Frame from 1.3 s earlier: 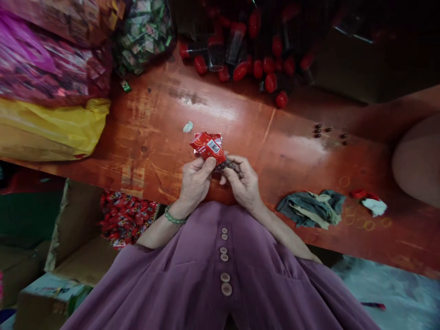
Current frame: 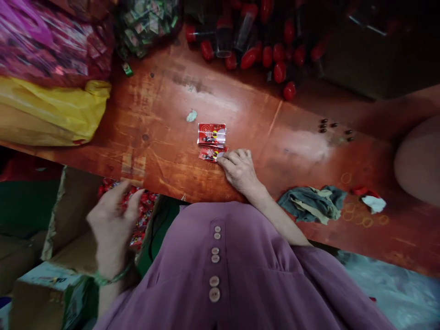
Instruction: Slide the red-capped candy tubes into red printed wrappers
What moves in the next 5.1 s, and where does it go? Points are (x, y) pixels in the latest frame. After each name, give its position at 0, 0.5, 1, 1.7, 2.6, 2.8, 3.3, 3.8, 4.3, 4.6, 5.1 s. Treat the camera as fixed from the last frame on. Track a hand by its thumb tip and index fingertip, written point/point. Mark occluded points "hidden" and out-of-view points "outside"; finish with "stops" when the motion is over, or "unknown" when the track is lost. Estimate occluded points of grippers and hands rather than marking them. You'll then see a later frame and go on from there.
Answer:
red-capped candy tube: (290, 88) (290, 88) (294, 91) (256, 151) (243, 183) (243, 189) (240, 185) (242, 185) (239, 184) (237, 183) (227, 177)
red printed wrapper: (212, 154) (217, 153) (219, 153) (218, 155) (215, 170) (217, 170) (220, 171) (222, 171) (225, 179) (224, 178) (208, 168)
left hand: (147, 193)/(138, 183) (210, 162)/(215, 163) (218, 165)/(217, 164) (216, 163)/(217, 163) (219, 173)/(217, 173) (217, 175)/(219, 175) (222, 182)/(225, 178) (220, 179)/(224, 177) (221, 183)/(229, 178) (226, 186)/(234, 182) (211, 183)/(217, 175)
right hand: (220, 162)/(215, 159) (229, 157)/(230, 156) (276, 102)/(286, 83) (265, 155)/(256, 140) (239, 176)/(239, 172) (239, 177)/(233, 170) (235, 174)/(230, 173) (237, 174)/(228, 169) (232, 175)/(227, 175) (230, 171)/(228, 174) (226, 177)/(221, 172)

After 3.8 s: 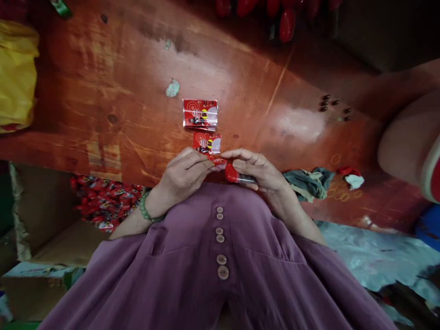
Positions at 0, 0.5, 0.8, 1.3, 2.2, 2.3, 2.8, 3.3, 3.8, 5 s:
red-capped candy tube: (239, 176) (234, 174) (232, 173) (222, 170) (221, 158) (219, 155) (212, 144) (210, 152) (213, 160) (158, 179)
red printed wrapper: (215, 162) (219, 171) (218, 170) (200, 160) (193, 140) (194, 138) (187, 125) (173, 136) (183, 143) (140, 174)
left hand: (213, 168)/(217, 166) (214, 173)/(222, 168) (219, 176)/(228, 171) (204, 178)/(209, 166) (214, 159)/(222, 149) (221, 166)/(223, 153) (200, 135)/(209, 136) (193, 146)/(197, 140) (205, 158)/(207, 155) (161, 181)/(159, 180)
right hand: (232, 164)/(221, 157) (226, 164)/(220, 164) (224, 160)/(221, 162) (220, 169)/(214, 163) unknown

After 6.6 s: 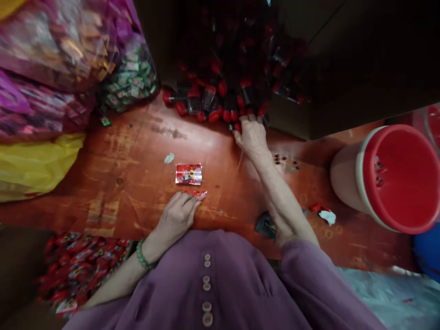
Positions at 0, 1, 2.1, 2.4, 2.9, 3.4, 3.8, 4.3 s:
red-capped candy tube: (239, 127) (224, 193) (213, 214) (211, 214) (208, 222) (187, 208) (186, 201) (186, 198)
red printed wrapper: (197, 194) (185, 200) (196, 211) (197, 215) (178, 207) (166, 203) (162, 194) (171, 191)
left hand: (198, 203)/(201, 201) (188, 205)/(186, 203) (196, 218)/(199, 216) (197, 218)/(202, 215) (205, 230)/(207, 226) (177, 209)/(183, 210) (173, 200)/(176, 201) (183, 201)/(187, 201)
right hand: (232, 128)/(237, 122) (223, 176)/(218, 176) (206, 212)/(201, 204) (202, 212)/(201, 207) (195, 210)/(197, 208) (185, 204)/(179, 202) (189, 210)/(184, 199) (184, 206)/(185, 191)

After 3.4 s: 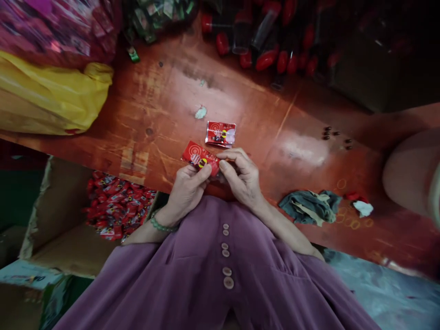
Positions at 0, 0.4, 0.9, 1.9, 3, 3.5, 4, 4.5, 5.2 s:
red-capped candy tube: (222, 168) (220, 161) (220, 157) hidden hidden hidden hidden hidden hidden
red printed wrapper: (201, 158) (196, 148) (205, 147) hidden hidden hidden hidden hidden hidden
red-capped candy tube: hidden hidden hidden hidden (291, 52) (273, 109) (265, 109) (269, 137) (259, 170)
red printed wrapper: hidden hidden hidden (221, 133) (221, 126) (222, 126) (221, 127) (224, 126) (232, 147)
red-capped candy tube: hidden hidden hidden hidden (265, 58) (254, 96) stops
left hand: (214, 166)/(216, 169) (209, 156)/(208, 159) (219, 159)/(219, 162) (123, 195)/(117, 192) (217, 143)/(231, 136) (226, 144)/(230, 143) (226, 139)/(227, 139) (223, 133)/(224, 136) (233, 156)/(237, 155)
right hand: (222, 163)/(214, 160) (222, 170)/(218, 158) (218, 166)/(219, 151) (228, 149)/(223, 139) (289, 72)/(275, 45) (265, 109)/(261, 107) (256, 110)/(261, 90) (273, 130)/(268, 119) (258, 162)/(244, 146)

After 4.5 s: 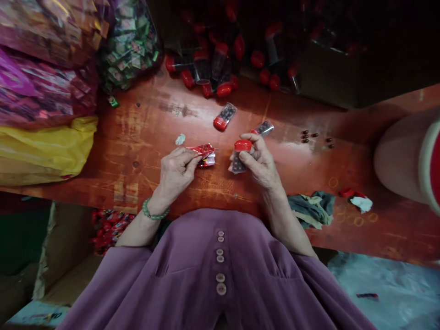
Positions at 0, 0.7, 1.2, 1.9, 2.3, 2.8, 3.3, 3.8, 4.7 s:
red-capped candy tube: (241, 156) (235, 190) (234, 189) (227, 191) (219, 187) (216, 181) stops
red printed wrapper: (200, 150) (208, 170) (213, 182) (206, 179) (199, 179) (195, 173) (195, 170) (195, 168) (201, 166)
left hand: (200, 157)/(203, 158) (211, 178)/(214, 177) (213, 187)/(217, 187) (218, 196)/(220, 183) (206, 191)/(211, 189) (208, 181)/(209, 178) (205, 177)/(208, 176) (206, 175)/(207, 174) (208, 178)/(213, 181)
right hand: (240, 151)/(239, 138) (230, 183)/(219, 167) (227, 182)/(217, 177) (219, 180)/(214, 179) (212, 189)/(207, 181) (215, 190)/(208, 171) (213, 189)/(206, 170) (212, 189)/(208, 166) (215, 188)/(211, 169)

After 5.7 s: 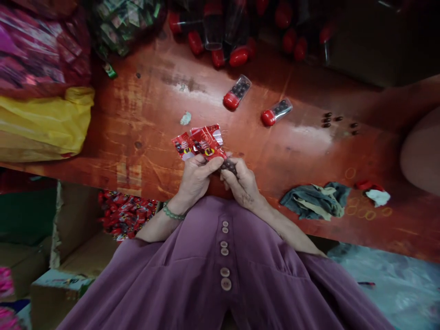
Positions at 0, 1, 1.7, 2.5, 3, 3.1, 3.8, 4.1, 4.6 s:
red-capped candy tube: (225, 162) (226, 157) (225, 157) (227, 158) (231, 159) (232, 159) (238, 160) stops
red printed wrapper: (208, 145) (213, 137) (217, 134) (214, 134) (215, 141) (217, 140) (226, 144) (223, 144) (220, 145)
left hand: (224, 158)/(226, 158) (227, 146)/(231, 150) (220, 148)/(224, 150) (214, 145)/(226, 139) (229, 147)/(224, 149) (227, 145)/(225, 148) (231, 141)/(229, 151) (234, 147)/(231, 150) (236, 149)/(230, 152)
right hand: (222, 171)/(221, 167) (223, 163)/(221, 167) (225, 162)/(221, 164) (230, 157)/(228, 173) (227, 169)/(227, 154) (229, 168)/(230, 147) (241, 169)/(238, 145) stops

